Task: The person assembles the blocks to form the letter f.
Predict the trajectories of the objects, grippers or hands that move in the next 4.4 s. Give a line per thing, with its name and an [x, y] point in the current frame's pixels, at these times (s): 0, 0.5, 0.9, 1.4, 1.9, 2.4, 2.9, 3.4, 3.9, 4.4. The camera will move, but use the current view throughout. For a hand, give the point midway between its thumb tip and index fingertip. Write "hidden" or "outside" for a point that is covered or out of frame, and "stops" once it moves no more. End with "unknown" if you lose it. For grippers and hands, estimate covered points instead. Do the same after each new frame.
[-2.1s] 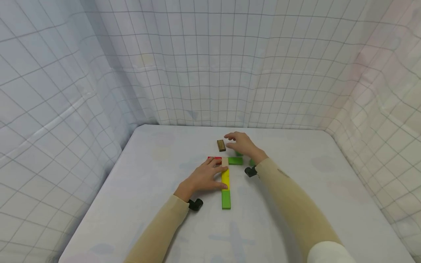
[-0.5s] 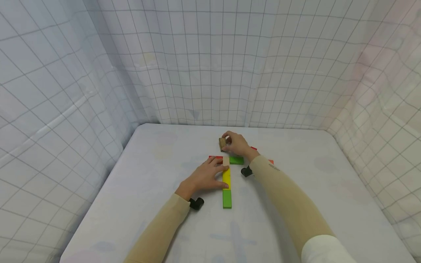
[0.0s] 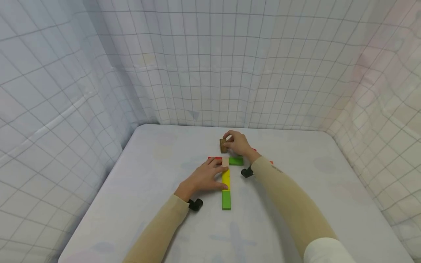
right hand: [217, 141] [220, 141] [219, 145] [219, 147] [218, 149] [218, 150] [218, 144] [224, 143] [235, 146] [246, 150]

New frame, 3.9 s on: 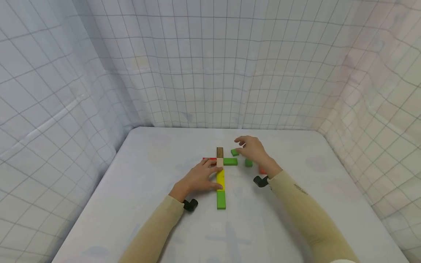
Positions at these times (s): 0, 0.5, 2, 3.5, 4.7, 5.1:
orange rectangular block: [262, 169] [262, 169] [263, 167] [264, 165] [247, 146] [242, 141]
right hand: [229, 146] [240, 150] [255, 166] [258, 161] [243, 144] [238, 139]

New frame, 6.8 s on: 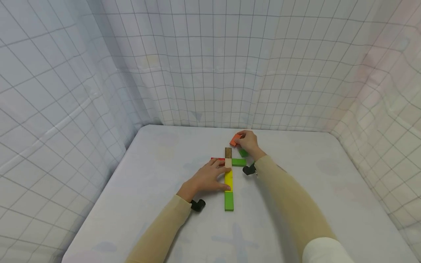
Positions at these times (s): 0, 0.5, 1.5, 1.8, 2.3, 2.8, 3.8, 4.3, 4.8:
right hand: [230, 137] [228, 139] [227, 140] [226, 140] [228, 139] [233, 139] [237, 150] stops

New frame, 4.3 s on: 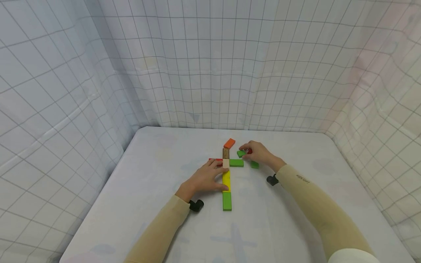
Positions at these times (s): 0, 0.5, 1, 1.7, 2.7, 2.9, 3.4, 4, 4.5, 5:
small green square block: [241, 153] [242, 154] [241, 152] [242, 149] [243, 142] [242, 141] [240, 139] stops
right hand: [234, 154] [234, 153] [234, 153] [235, 148] [236, 142] [235, 140] stops

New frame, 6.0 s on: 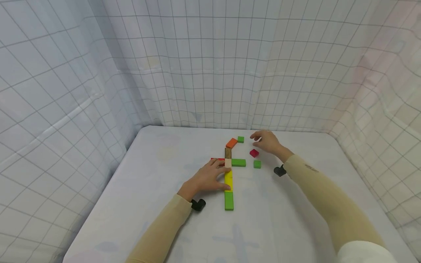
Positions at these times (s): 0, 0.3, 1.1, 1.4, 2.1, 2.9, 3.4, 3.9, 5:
small magenta square block: [254, 153] [254, 153] [254, 153] [253, 153] [254, 152] [255, 152] [254, 150] [253, 146] [249, 142]
right hand: [246, 141] [248, 144] [247, 152] [247, 153] [247, 153] [247, 153] [247, 150] [247, 146] [243, 142]

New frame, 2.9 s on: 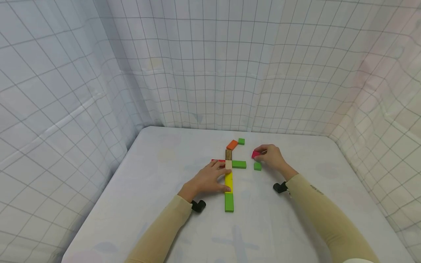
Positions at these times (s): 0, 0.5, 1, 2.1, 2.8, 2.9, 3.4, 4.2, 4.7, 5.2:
small magenta square block: [256, 154] [255, 151] [254, 147] [249, 143] stops
right hand: [248, 155] [248, 152] [247, 148] [243, 144] [243, 143] [243, 143] [243, 143] [245, 142] [247, 145] [251, 160]

